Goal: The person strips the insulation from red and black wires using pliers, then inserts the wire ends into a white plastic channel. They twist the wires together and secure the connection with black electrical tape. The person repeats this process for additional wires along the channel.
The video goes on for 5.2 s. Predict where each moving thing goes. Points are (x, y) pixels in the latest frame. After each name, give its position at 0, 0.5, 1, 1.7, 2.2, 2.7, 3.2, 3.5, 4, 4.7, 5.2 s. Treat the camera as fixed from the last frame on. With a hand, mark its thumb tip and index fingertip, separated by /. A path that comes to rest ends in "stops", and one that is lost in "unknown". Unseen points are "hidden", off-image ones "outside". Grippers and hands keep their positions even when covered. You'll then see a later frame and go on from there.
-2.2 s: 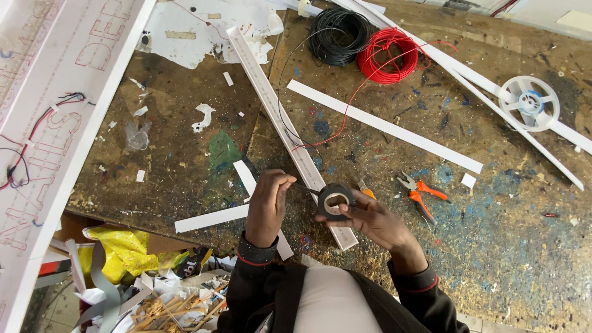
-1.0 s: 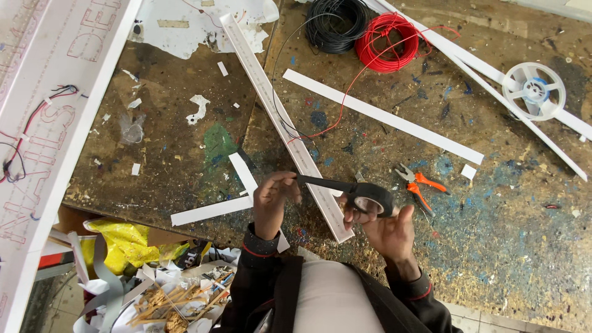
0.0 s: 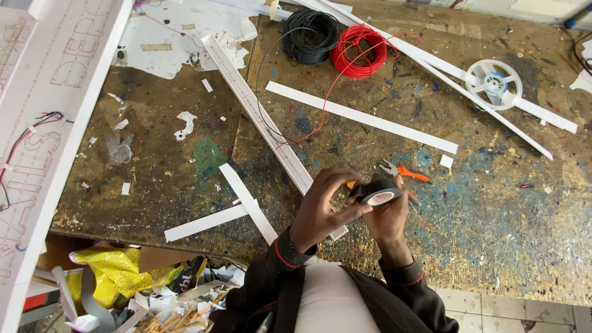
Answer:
black electrical tape roll: (380, 192) (284, 174) (283, 175) (296, 180) (300, 185) (304, 193) (263, 194) (259, 185) (276, 177) stops
orange utility knife: (352, 185) (360, 189) (331, 183) (328, 192) (332, 198) (337, 200) (376, 159) (360, 155) (364, 159) stops
cut piece of black tape: hidden hidden hidden hidden hidden hidden (266, 197) (256, 185) (304, 175) (298, 184) (311, 183)
left hand: (368, 214)/(360, 178) (291, 179)/(282, 169) (286, 186)/(273, 171) (301, 195)/(290, 180) (303, 198)/(295, 188) (305, 202)/(288, 201) (266, 191)/(261, 188) (274, 183)/(270, 183) (301, 180)/(307, 180) (294, 185)/(299, 183) (307, 182)/(309, 182)
right hand: (399, 182)/(379, 197) (357, 207)/(368, 195) (336, 204)/(333, 185) (332, 211)/(328, 188) (334, 214)/(332, 194) (338, 211)/(339, 194) (372, 171)/(382, 162) (355, 168)/(358, 164) (308, 193)/(313, 188) (305, 202)/(307, 195) (316, 191)/(314, 188)

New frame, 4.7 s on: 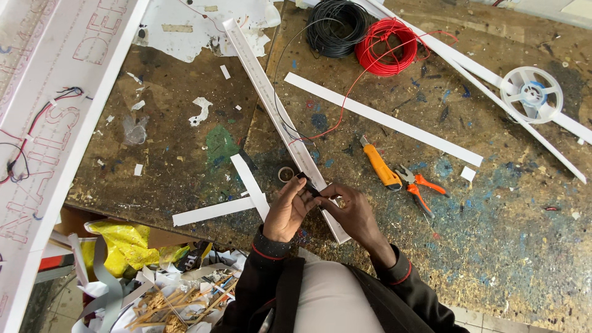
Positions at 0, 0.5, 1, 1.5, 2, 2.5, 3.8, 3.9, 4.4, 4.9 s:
cut piece of black tape: (308, 186) (322, 186) (344, 135) (321, 133) (316, 137) (317, 137) (316, 146) (313, 144) (308, 139) (316, 127)
black wire lead: (275, 91) (275, 91) (275, 80) (271, 79) (271, 85) (271, 81) (269, 89) stops
left hand: (304, 186)/(309, 184) (318, 185)/(319, 185) (315, 143)/(316, 132) (310, 136)/(317, 125) (311, 134)/(312, 124) (312, 135)/(315, 125) (304, 132)/(315, 128) (304, 132)/(316, 128) (307, 133)/(315, 130) (307, 139)/(315, 124)
right hand: (314, 205)/(316, 198) (326, 195)/(324, 192) (351, 127)/(345, 132) (320, 124)/(322, 137) (315, 134)/(313, 126) (314, 133)/(312, 125) (320, 146)/(327, 148) (331, 139)/(331, 138) (316, 141)/(306, 139) (317, 120)/(316, 119)

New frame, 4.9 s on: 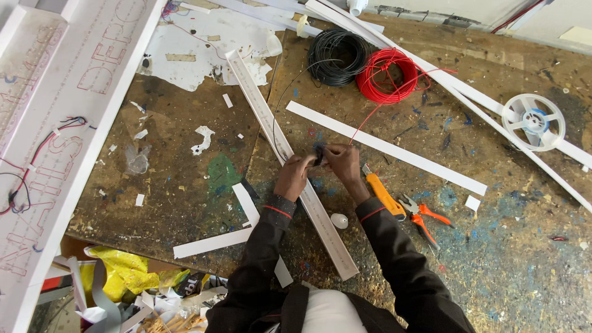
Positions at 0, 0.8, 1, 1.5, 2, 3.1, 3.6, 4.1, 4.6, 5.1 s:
left hand: (310, 168)/(318, 153) (316, 165)/(326, 161) (316, 163)/(327, 159) (318, 164)/(322, 161) (317, 163)/(321, 159) (316, 160)/(323, 158) (317, 158)/(323, 155) (315, 165)/(317, 161) stops
right hand: (320, 149)/(319, 148) (329, 160)/(316, 150) (324, 162)/(315, 162) (328, 148)/(323, 150) (328, 169)/(317, 149) (319, 177)/(320, 176) (324, 161)/(324, 155) (318, 156)/(313, 152) (310, 158)/(312, 163) (324, 151)/(322, 153)

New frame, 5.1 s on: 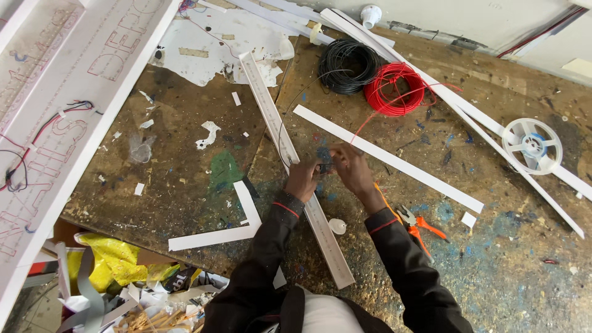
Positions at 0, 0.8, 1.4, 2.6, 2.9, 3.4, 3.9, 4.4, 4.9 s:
right hand: (330, 154)/(327, 155) (320, 155)/(321, 164) (331, 158)/(322, 146) (331, 158)/(325, 151) (326, 165)/(317, 161) (317, 166)/(317, 168) (325, 157)/(325, 157) (315, 171)/(319, 175) (333, 159)/(337, 162)

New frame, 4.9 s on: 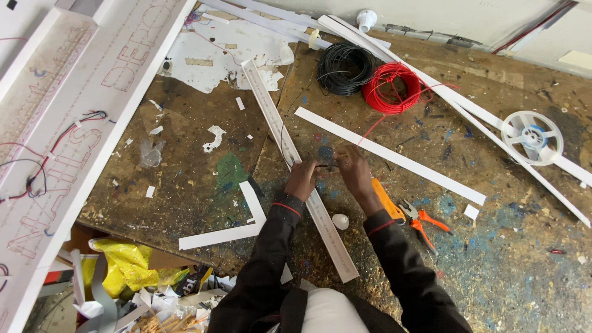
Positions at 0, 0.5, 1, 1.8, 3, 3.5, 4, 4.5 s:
orange-handled pliers: (420, 220) (420, 221) (385, 186) (342, 178) (328, 168) (332, 170) (401, 174) (397, 191)
left hand: (321, 171)/(327, 161) (326, 169)/(333, 160) (324, 164)/(324, 159) (317, 159)/(323, 152) (319, 160)/(321, 161) (321, 163)/(324, 162) (310, 165)/(311, 150) (298, 218)/(289, 206)
right hand: (334, 158)/(337, 161) (411, 231)/(425, 220) (397, 187)/(385, 189) (358, 195)/(335, 184) (337, 173)/(328, 178) (334, 180)/(331, 179) (392, 188)/(395, 187) (377, 209)/(382, 211)

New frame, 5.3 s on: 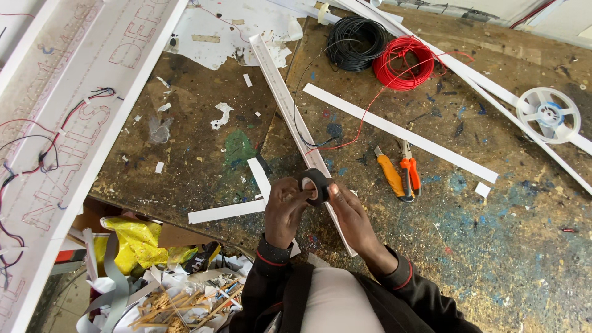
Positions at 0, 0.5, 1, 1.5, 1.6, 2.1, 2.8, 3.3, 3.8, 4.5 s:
black electrical tape roll: (313, 187) (315, 182) (314, 181) (321, 187) (321, 186) (306, 173) (301, 174) (295, 168) (283, 156) (254, 144)
orange utility knife: (391, 174) (391, 174) (391, 174) (391, 174) (391, 174) (391, 174) (391, 174) (391, 174) (391, 174) (387, 161)
left hand: (309, 201)/(313, 194) (309, 201)/(315, 190) (309, 199)/(316, 191) (328, 205)/(325, 199) (330, 205)/(327, 198) (308, 192)/(311, 184) (310, 191)/(302, 183) (298, 176)/(295, 169) (284, 178)/(290, 160) (258, 164)/(266, 148)
right hand: (335, 190)/(310, 190) (329, 197)/(322, 183) (331, 188)/(331, 186) (338, 180)/(337, 182) (338, 181)/(337, 183) (326, 188)/(342, 173) (321, 202)/(325, 202) (320, 207)/(324, 208) (320, 211)/(319, 200) (379, 175)/(390, 157)

